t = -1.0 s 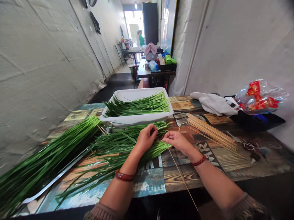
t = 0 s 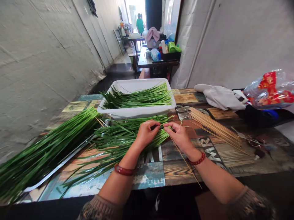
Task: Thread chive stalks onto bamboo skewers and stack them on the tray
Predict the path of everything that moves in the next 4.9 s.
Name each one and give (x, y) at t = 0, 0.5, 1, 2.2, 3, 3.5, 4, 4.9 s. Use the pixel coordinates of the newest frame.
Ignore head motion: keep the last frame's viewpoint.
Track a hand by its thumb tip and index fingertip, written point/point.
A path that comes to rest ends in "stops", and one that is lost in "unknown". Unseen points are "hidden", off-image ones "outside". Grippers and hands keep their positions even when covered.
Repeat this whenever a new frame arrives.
left hand: (159, 127)/(162, 127) (159, 127)/(162, 127) (159, 127)/(162, 127) (159, 127)/(163, 128) (157, 127)/(161, 128) (158, 127)/(162, 129) (160, 129)/(164, 131) (163, 130)/(162, 134)

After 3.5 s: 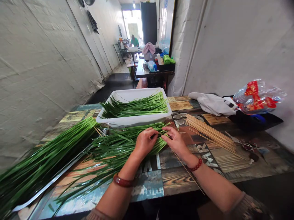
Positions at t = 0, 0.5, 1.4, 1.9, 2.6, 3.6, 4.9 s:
bamboo skewer threaded with chives: (156, 148) (157, 148) (158, 146) (153, 144) (117, 152) (134, 166) (149, 156)
left hand: (156, 135)/(160, 136) (158, 136)/(161, 138) (161, 137)/(160, 141) (160, 136)/(157, 140) (139, 130)/(146, 129) (148, 141)/(154, 143) (144, 167)/(147, 161)
right hand: (162, 136)/(162, 130) (162, 136)/(164, 134) (165, 132)/(164, 136) (169, 137)/(165, 140) (152, 130)/(148, 133) (158, 138)/(158, 149) (166, 157)/(165, 153)

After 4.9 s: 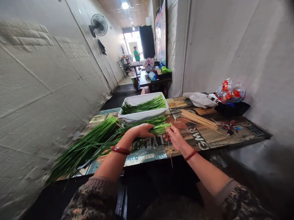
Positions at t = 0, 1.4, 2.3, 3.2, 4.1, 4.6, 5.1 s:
bamboo skewer threaded with chives: (155, 130) (156, 137) (156, 139) (155, 137) (155, 132) stops
green chive stalk: hidden hidden (133, 127) (131, 125) (136, 127) (139, 125) (139, 126)
left hand: (153, 137)/(154, 134) (149, 124)/(151, 123) (152, 121)/(152, 121) (152, 116)/(151, 117) (155, 119)/(156, 120) stops
right hand: (165, 128)/(165, 129) (167, 131)/(167, 132) (167, 131)/(167, 133) (167, 131)/(167, 132) (162, 123)/(161, 123) (160, 122)/(158, 121) (160, 122)/(157, 121)

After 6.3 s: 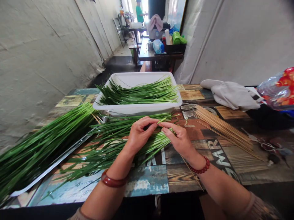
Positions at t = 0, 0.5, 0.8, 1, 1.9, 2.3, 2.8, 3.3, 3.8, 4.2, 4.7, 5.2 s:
bamboo skewer threaded with chives: (156, 143) (156, 144) (155, 144) (156, 144) (155, 145) (156, 145) (156, 143) (157, 144) (157, 144) (157, 145) (154, 149) (155, 159)
green chive stalk: (126, 132) (126, 132) (125, 132) (126, 133) (125, 136) (126, 136) (126, 136) (127, 138) hidden hidden hidden hidden
left hand: (159, 124)/(161, 124) (158, 125)/(161, 123) (157, 125)/(161, 125) (158, 126)/(162, 124) (157, 125)/(160, 126) (157, 126)/(160, 126) (156, 126)/(157, 127) (157, 128)/(160, 130) (160, 129)/(163, 130) (160, 132)/(161, 135) (154, 128)/(156, 131) (155, 136)/(159, 135)
right hand: (164, 129)/(158, 125) (164, 130)/(158, 125) (164, 130)/(158, 125) (165, 130)/(158, 126) (164, 131)/(158, 126) (164, 130)/(158, 127) (164, 129)/(162, 117) (164, 129)/(162, 121) (169, 125)/(164, 127) (165, 128)/(165, 129) (162, 134)/(165, 135) (165, 156)/(170, 151)

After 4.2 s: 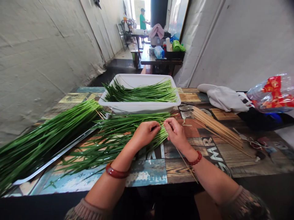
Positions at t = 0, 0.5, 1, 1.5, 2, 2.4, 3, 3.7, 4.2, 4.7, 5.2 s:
bamboo skewer threaded with chives: (157, 139) (154, 143) (155, 152) (154, 143) stops
left hand: (160, 127)/(161, 131) (155, 123)/(156, 127) (155, 133)/(159, 132) (153, 123)/(154, 125) (155, 122)/(157, 119) (155, 124)/(159, 119) (157, 124)/(160, 123) (157, 122)/(158, 124) (157, 123)/(158, 125) (157, 124)/(158, 127) (158, 126)/(158, 129)
right hand: (165, 123)/(165, 125) (162, 129)/(165, 131) (165, 149)/(169, 145) (161, 132)/(163, 132) (161, 129)/(159, 124) (162, 128)/(159, 125) (163, 127)/(160, 123) (162, 128)/(159, 122) (163, 128)/(159, 123) (162, 128)/(161, 119) (162, 128)/(163, 122)

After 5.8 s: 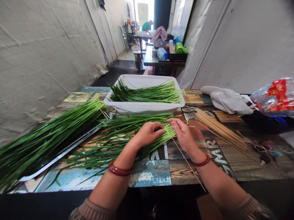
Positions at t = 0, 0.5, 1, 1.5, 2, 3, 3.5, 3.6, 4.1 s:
left hand: (165, 131)/(165, 132) (165, 132)/(164, 134) (153, 120)/(156, 117) (156, 126)/(156, 125) (156, 120)/(157, 119) (162, 123)/(165, 123) stops
right hand: (173, 123)/(168, 122) (165, 127)/(165, 130) (165, 128)/(164, 130) (165, 128)/(164, 130) (167, 126)/(166, 128) (169, 126)/(165, 123) stops

